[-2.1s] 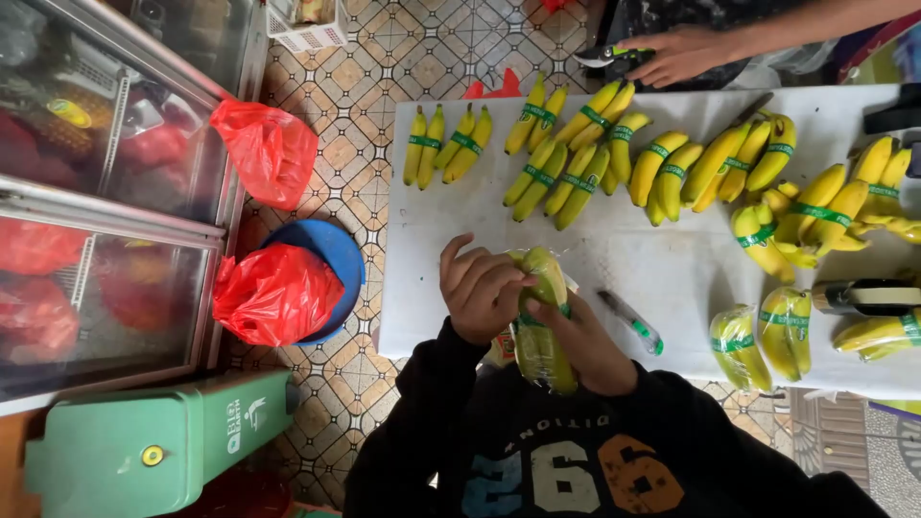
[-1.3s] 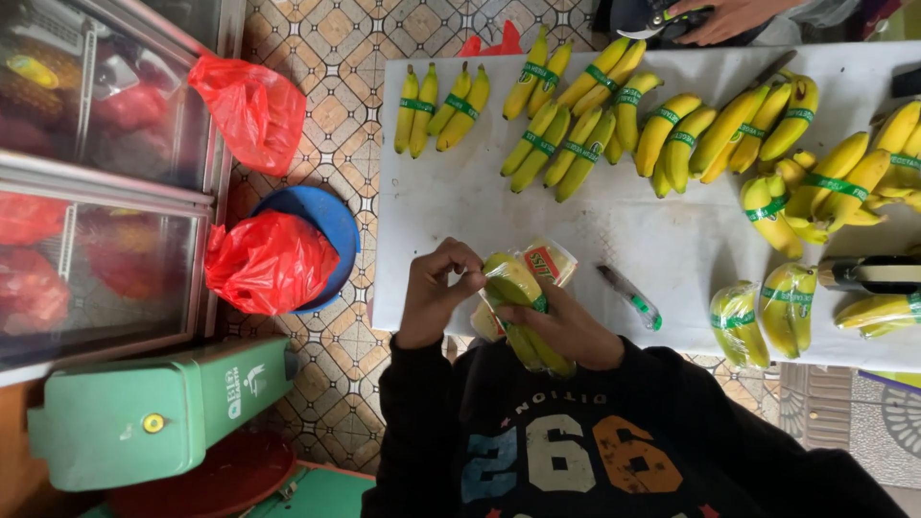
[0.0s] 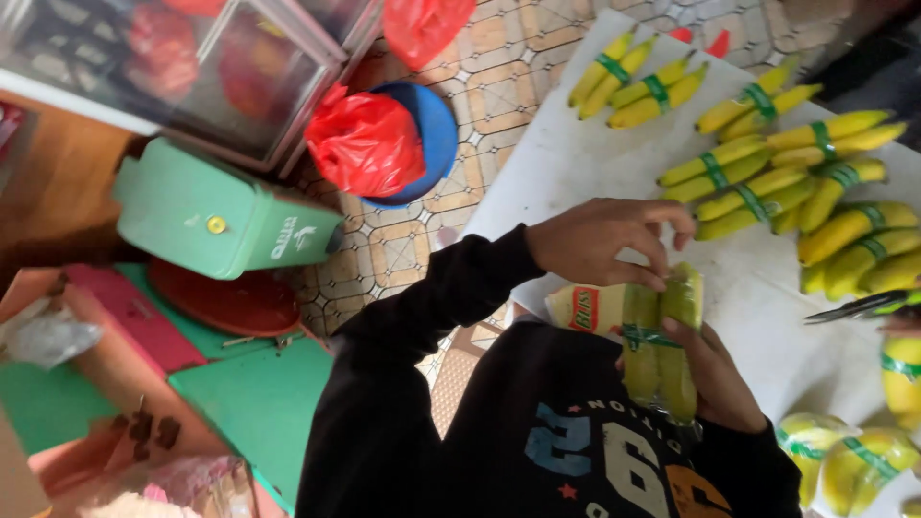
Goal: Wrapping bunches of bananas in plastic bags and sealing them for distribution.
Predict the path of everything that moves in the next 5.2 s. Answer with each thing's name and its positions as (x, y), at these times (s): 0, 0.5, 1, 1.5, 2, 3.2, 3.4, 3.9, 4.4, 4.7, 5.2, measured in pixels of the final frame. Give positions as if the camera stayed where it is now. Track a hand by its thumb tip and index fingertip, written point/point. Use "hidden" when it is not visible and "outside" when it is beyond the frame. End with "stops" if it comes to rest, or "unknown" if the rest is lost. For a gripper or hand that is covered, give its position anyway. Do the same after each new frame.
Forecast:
plastic-wrapped banana bunch with green band: (661, 342) (650, 338) (658, 320) (657, 321) (668, 338) (656, 337) (664, 338) (655, 327) (641, 328) (646, 327) (638, 331)
left hand: (665, 291)/(654, 285) (644, 275)/(647, 280) (633, 245)/(638, 252) (637, 283)/(632, 275) (675, 301)/(707, 280) (696, 295)/(714, 303) (702, 291)/(726, 302) (682, 262)/(707, 261) (705, 250)/(713, 246) (706, 263)/(719, 257) (668, 276)/(677, 255)
right hand: (666, 319)/(635, 308) (654, 313)/(623, 313) (661, 299)/(643, 292) (632, 339)/(638, 303) (649, 365)/(671, 298) (624, 360)/(662, 319) (628, 359)/(671, 318) (629, 356)/(666, 301) (619, 357)/(659, 305) (624, 355)/(665, 313) (628, 357)/(665, 311)

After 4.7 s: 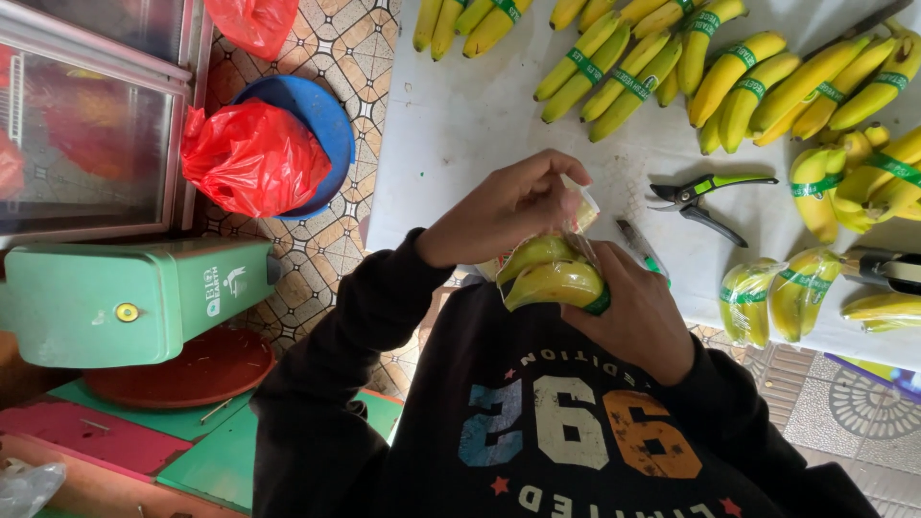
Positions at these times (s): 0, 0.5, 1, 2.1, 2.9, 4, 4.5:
plastic-wrapped banana bunch with green band: (553, 276) (554, 277) (563, 278) (568, 298) (584, 311) (604, 245) (595, 231)
left hand: (574, 201)/(590, 184) (543, 228)/(546, 200) (552, 234)/(568, 233) (554, 272)/(550, 270) (552, 310)/(556, 317) (574, 270)/(562, 242) (542, 244)/(540, 246)
right hand: (549, 305)/(574, 247) (552, 306)/(573, 247) (567, 302)/(575, 235) (574, 326)/(580, 256) (578, 339)/(599, 269) (588, 250)/(651, 207) (569, 234)/(624, 197)

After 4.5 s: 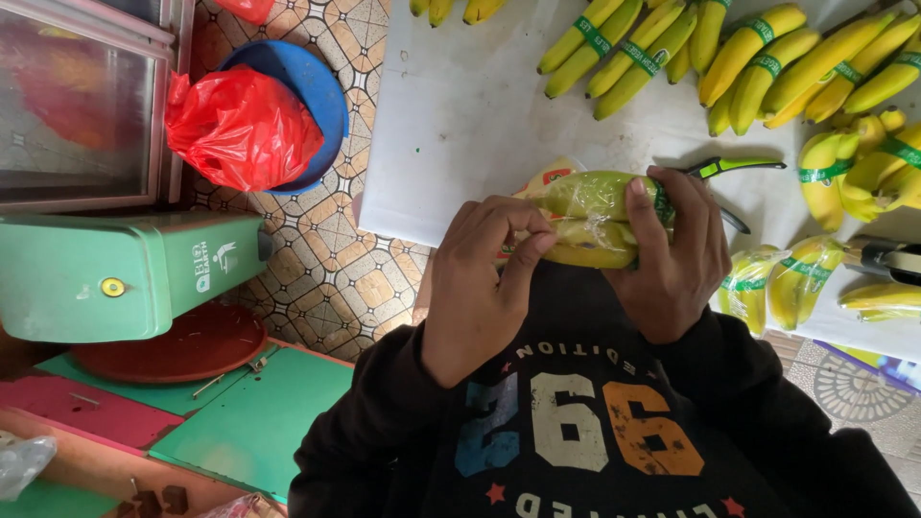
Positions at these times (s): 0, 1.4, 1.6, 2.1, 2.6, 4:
plastic-wrapped banana bunch with green band: (602, 220) (572, 217) (564, 222) (555, 226) (559, 243) (552, 279)
left hand: (545, 233)/(543, 235) (522, 215)/(524, 220) (502, 210)/(511, 227) (486, 215)/(485, 216) (521, 219)/(505, 215) (543, 276)/(543, 267)
right hand: (573, 222)/(634, 184) (563, 214)/(599, 178) (558, 218)/(592, 180) (540, 223)/(590, 184) (554, 233)/(597, 199) (541, 294)/(562, 226)

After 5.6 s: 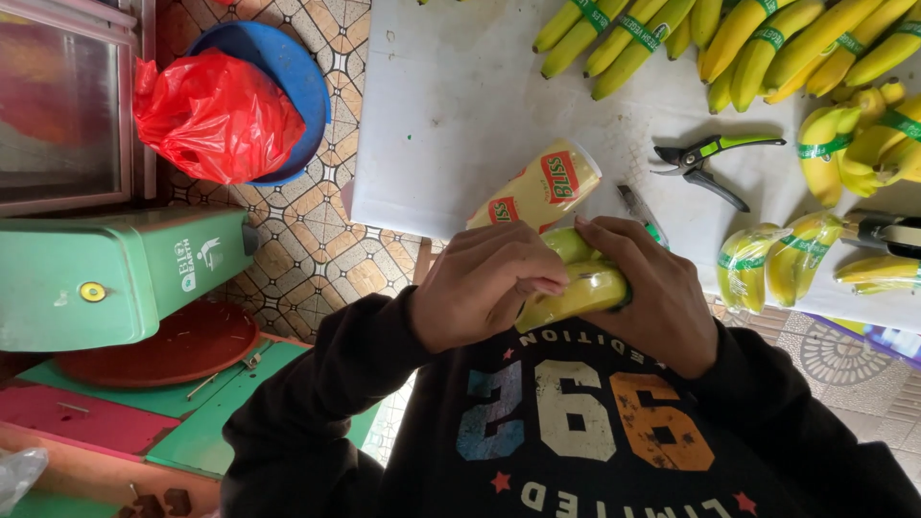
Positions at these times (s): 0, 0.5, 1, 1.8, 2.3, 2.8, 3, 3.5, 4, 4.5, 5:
plastic-wrapped banana bunch with green band: (573, 279) (594, 269) (601, 276) (629, 268) (621, 265) (630, 286) (634, 264) (627, 263) (608, 254) (630, 175) (656, 188)
left hand: (558, 275)/(560, 282) (583, 301)/(587, 315) (597, 351)/(601, 351) (594, 267)/(589, 233) (568, 241)/(572, 233) (595, 298)/(591, 280) (575, 295)/(596, 255) (589, 302)/(582, 285) (571, 230)/(581, 179) (590, 265)/(597, 257) (606, 284)/(600, 272)
right hand: (567, 300)/(579, 224) (575, 295)/(601, 216) (587, 296)/(615, 223) (608, 272)/(663, 214) (606, 264)/(658, 213) (613, 271)/(656, 224) (614, 268)/(661, 202) (593, 287)/(624, 208) (596, 266)/(580, 226) (680, 136)/(574, 146) (713, 153)/(613, 153)

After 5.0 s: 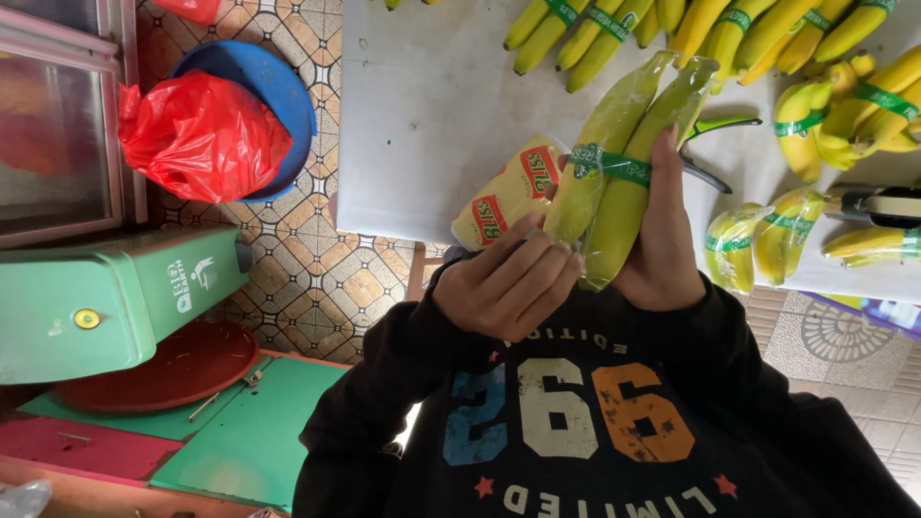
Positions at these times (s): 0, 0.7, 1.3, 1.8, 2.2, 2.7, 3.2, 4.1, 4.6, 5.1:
plastic-wrapped banana bunch with green band: (622, 170) (657, 159) (667, 148) (691, 145) (687, 137) (666, 139) (666, 136) (669, 133) (692, 138) (685, 132)
left hand: (580, 268)/(573, 257) (571, 243)/(555, 260) (599, 247)/(576, 272) (599, 265)/(576, 291) (606, 259)/(592, 280) (596, 267)/(603, 253) (569, 222)/(574, 218) (590, 241)/(574, 238) (545, 211)/(539, 208) (577, 218)/(586, 211)
right hand: (674, 130)/(581, 139) (705, 126)/(622, 129) (736, 130)/(632, 118) (749, 140)/(654, 111) (746, 126)/(651, 109) (720, 120)/(638, 110) (732, 123)/(642, 103) (727, 118)/(637, 100) (741, 132)/(664, 99) (728, 123)/(657, 99)

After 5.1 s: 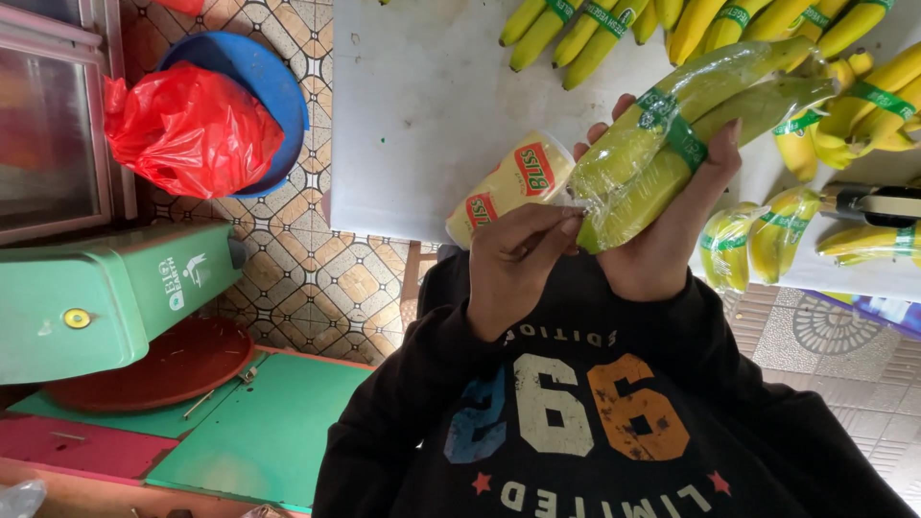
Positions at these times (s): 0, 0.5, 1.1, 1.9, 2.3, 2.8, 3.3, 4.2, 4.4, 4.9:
plastic-wrapped banana bunch with green band: (684, 137) (696, 134) (695, 133) (690, 147) (702, 149) (652, 156) (602, 173) (505, 196) (501, 182) (418, 145)
left hand: (573, 223)/(583, 215) (578, 246)/(582, 228) (534, 235)/(544, 235) (535, 193)/(545, 208) (567, 206)/(565, 226) (555, 215)/(559, 229) (566, 223)/(524, 208) (517, 258)/(546, 247) (447, 272)/(472, 209) (441, 180)/(433, 108)
right hand: (728, 129)/(655, 102) (753, 133)/(668, 102) (734, 155)/(703, 85) (737, 170)/(683, 103) (745, 186)/(664, 114) (709, 148)/(629, 114) (638, 142)/(564, 131) (542, 166)/(485, 166) (533, 148)/(487, 143) (405, 186)/(457, 112)

